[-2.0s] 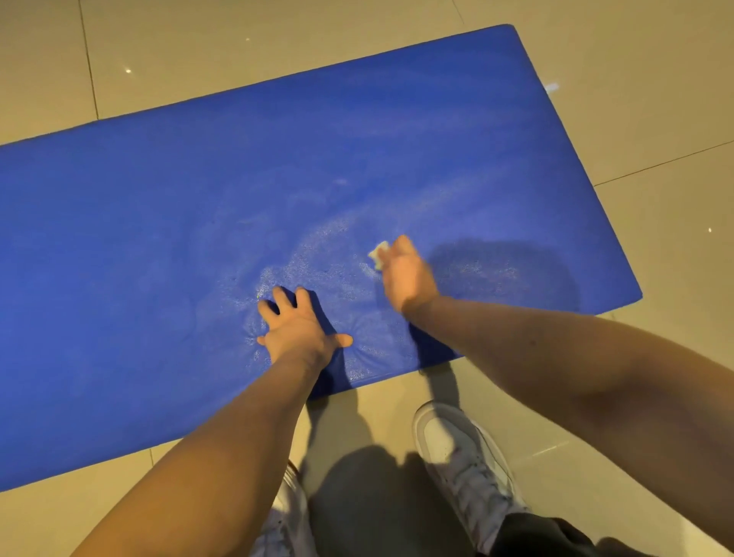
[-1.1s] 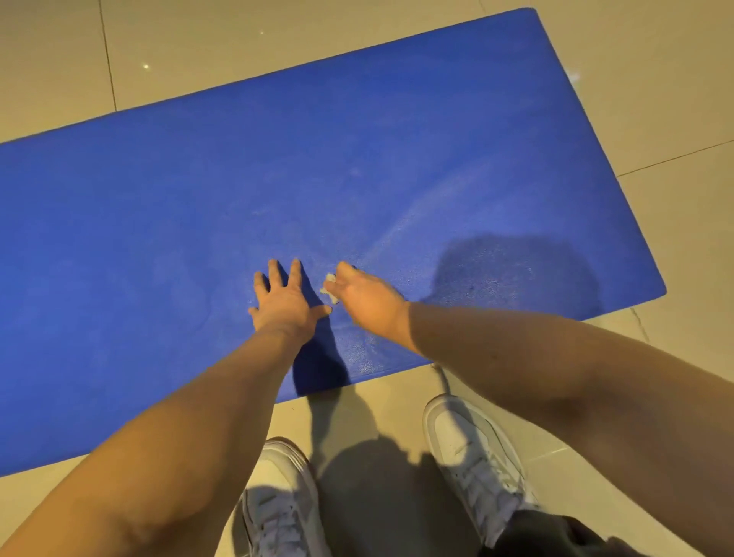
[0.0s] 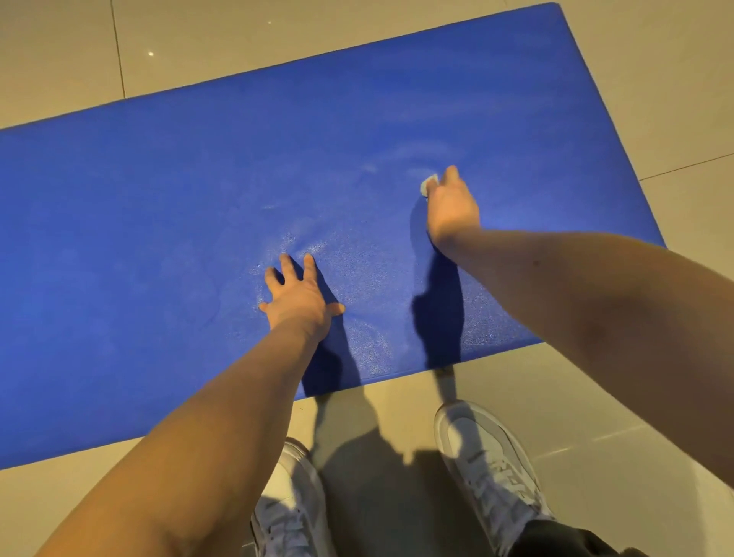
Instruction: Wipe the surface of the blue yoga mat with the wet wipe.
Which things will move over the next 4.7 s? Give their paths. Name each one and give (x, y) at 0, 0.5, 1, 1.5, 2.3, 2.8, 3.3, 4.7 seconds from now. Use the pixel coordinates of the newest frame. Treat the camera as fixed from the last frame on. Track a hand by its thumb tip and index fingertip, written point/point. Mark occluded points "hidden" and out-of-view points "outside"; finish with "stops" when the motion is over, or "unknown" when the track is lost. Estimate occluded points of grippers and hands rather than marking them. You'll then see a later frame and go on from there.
white wet wipe: (429, 186) (341, 241) (351, 212) (406, 169) (401, 159) (338, 188) (325, 194) (354, 294)
left hand: (339, 304)/(306, 254) (340, 305)/(305, 253) (340, 303)/(305, 251) (341, 306)/(305, 256) (342, 305)/(307, 256) (341, 304)/(306, 255) (341, 303)/(306, 253) (351, 292)/(342, 286)
right hand: (431, 202)/(427, 196) (359, 247)/(345, 238) (364, 232)/(357, 223) (409, 177)/(414, 179) (416, 178)/(406, 166) (357, 192)/(347, 187) (349, 216)/(330, 208) (368, 297)/(352, 301)

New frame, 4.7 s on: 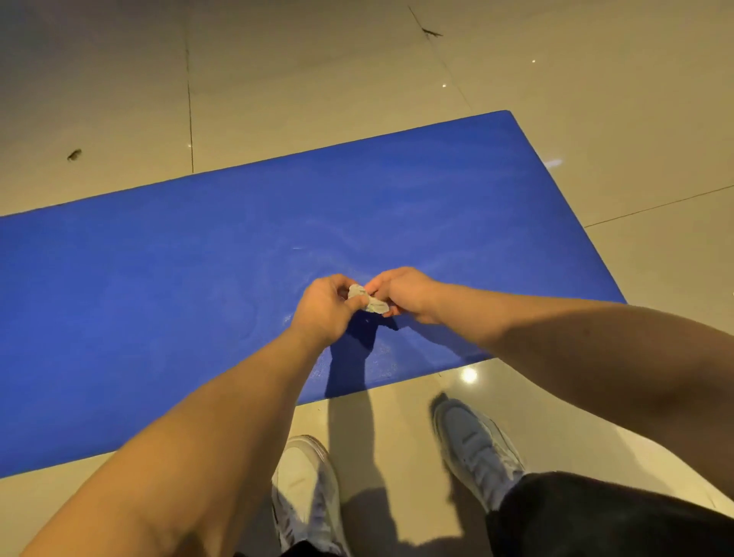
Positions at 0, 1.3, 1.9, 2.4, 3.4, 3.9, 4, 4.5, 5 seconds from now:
white wet wipe: (367, 300) (340, 267) (361, 230) (347, 227) (395, 192) (311, 225) (334, 209) (302, 218) (337, 225)
left hand: (365, 297)/(358, 294) (325, 263)/(319, 263) (321, 275)/(298, 240) (320, 275)/(296, 237) (316, 266)/(285, 228) (315, 266)/(285, 230) (315, 265)/(284, 228) (304, 242)/(273, 225) (305, 246)/(273, 215)
right hand: (378, 303)/(366, 305) (354, 260)/(348, 257) (367, 228)/(369, 226) (362, 226)/(350, 227) (403, 198)/(396, 197) (323, 224)/(316, 222) (344, 207)/(340, 211) (313, 224)/(304, 222) (346, 220)/(338, 231)

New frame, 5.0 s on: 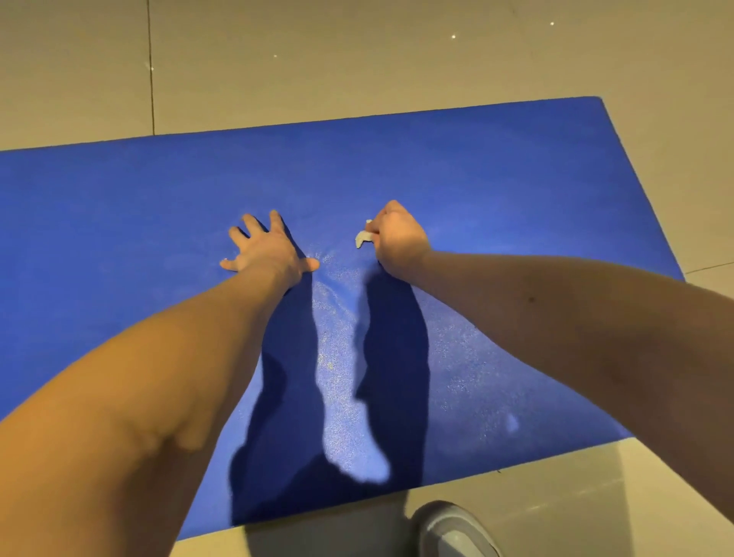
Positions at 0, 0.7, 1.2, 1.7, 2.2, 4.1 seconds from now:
white wet wipe: (365, 238) (414, 207) (323, 225) (376, 177) (390, 148) (328, 132)
left hand: (319, 265)/(274, 215) (316, 263)/(272, 212) (315, 247)/(273, 221) (315, 243)/(274, 203) stops
right hand: (378, 233)/(364, 246) (434, 211)/(420, 210) (334, 225)/(333, 227) (389, 180)/(382, 176) (403, 150)/(392, 152) (343, 139)/(337, 132)

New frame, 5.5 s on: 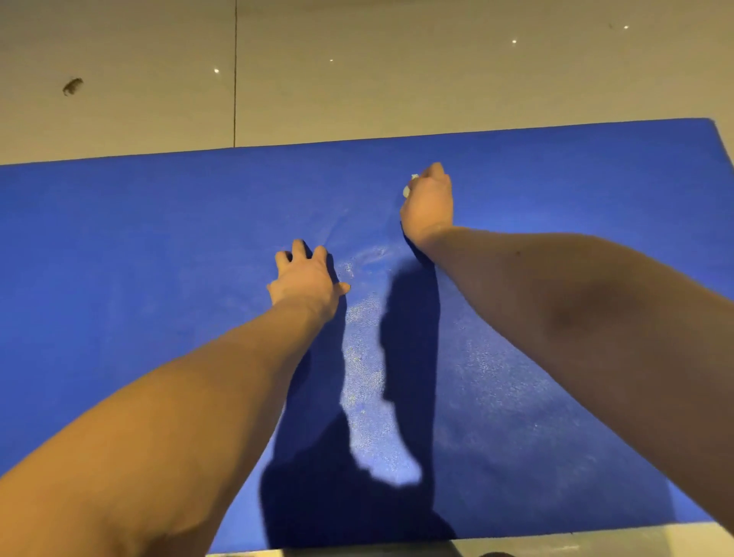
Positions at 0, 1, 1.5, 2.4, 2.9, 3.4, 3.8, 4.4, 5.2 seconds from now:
white wet wipe: (407, 189) (337, 247) (391, 235) (322, 298) (412, 275) (359, 338) (374, 332) (413, 337) (427, 367)
left hand: (347, 283)/(320, 253) (355, 314)/(319, 248) (352, 314)/(317, 251) (325, 380)/(283, 315) (319, 414)/(278, 341) (317, 417)/(276, 347) (318, 416)/(278, 346) (318, 416)/(278, 346) (311, 479)/(271, 397)
right hand: (416, 194)/(414, 185) (343, 258)/(341, 262) (401, 242)/(388, 243) (335, 315)/(328, 305) (417, 285)/(410, 277) (371, 337)/(357, 347) (380, 346)/(371, 344) (418, 348)/(418, 354) (446, 379)/(435, 382)

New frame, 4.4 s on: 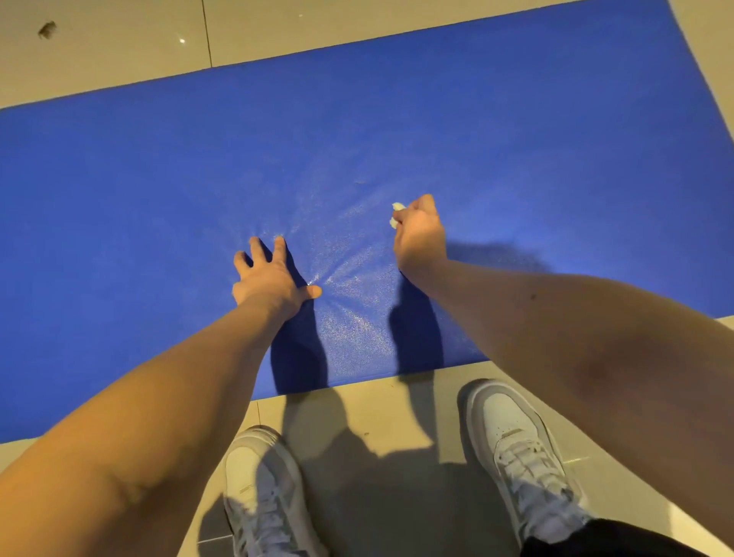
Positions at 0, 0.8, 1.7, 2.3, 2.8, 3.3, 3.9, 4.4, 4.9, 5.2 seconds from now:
white wet wipe: (396, 214) (410, 235) (390, 264) (391, 302) (317, 361) (369, 349) (329, 343) (311, 342) (253, 384) (289, 341)
left hand: (321, 290)/(278, 236) (321, 338)/(278, 279) (314, 348)/(272, 293) (309, 352)/(271, 303) (307, 368)/(267, 324) (306, 366)/(268, 325) (267, 370)/(227, 332) (251, 373)/(223, 329) (230, 362)/(211, 334) (231, 363)/(193, 321)
right hand: (402, 224)/(402, 226) (427, 244)/(418, 246) (392, 286)/(387, 277) (402, 312)/(395, 315) (333, 381)/(317, 361) (375, 361)/(371, 359) (342, 352)/(337, 355) (335, 341)/(318, 351) (258, 402)/(248, 404) (308, 342)/(296, 355)

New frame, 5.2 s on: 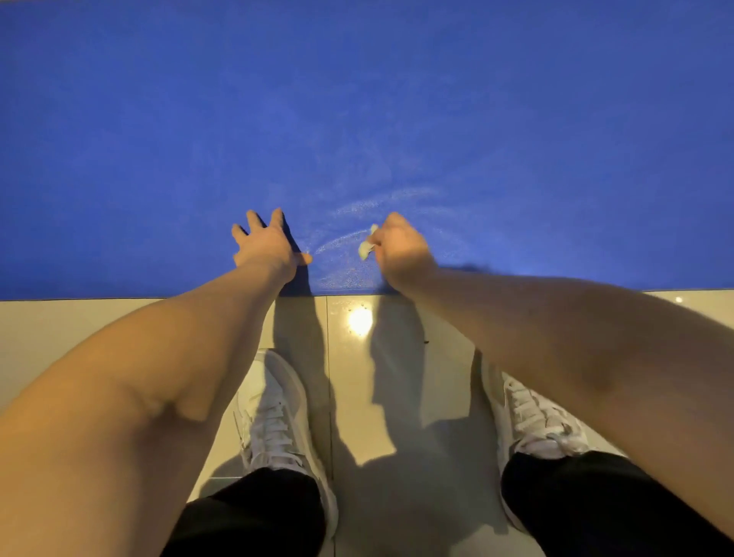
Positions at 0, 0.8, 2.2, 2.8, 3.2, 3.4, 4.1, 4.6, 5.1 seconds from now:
white wet wipe: (367, 246) (365, 223) (310, 230) (361, 178) (360, 171) (409, 143) (403, 133) (302, 183) (313, 175)
left hand: (307, 260)/(276, 216) (306, 258)/(275, 209) (308, 257)/(276, 207) (301, 226)/(270, 210) (290, 222)/(276, 173) (290, 223)/(276, 173) (290, 222)/(276, 170) (290, 222)/(276, 170) (316, 178)/(306, 174)
right hand: (386, 249)/(371, 261) (382, 236)/(376, 233) (323, 232)/(315, 228) (367, 196)/(359, 199) (367, 183)/(367, 174) (419, 149)/(409, 148) (426, 144)/(412, 151) (312, 188)/(311, 195) (301, 183)/(308, 176)

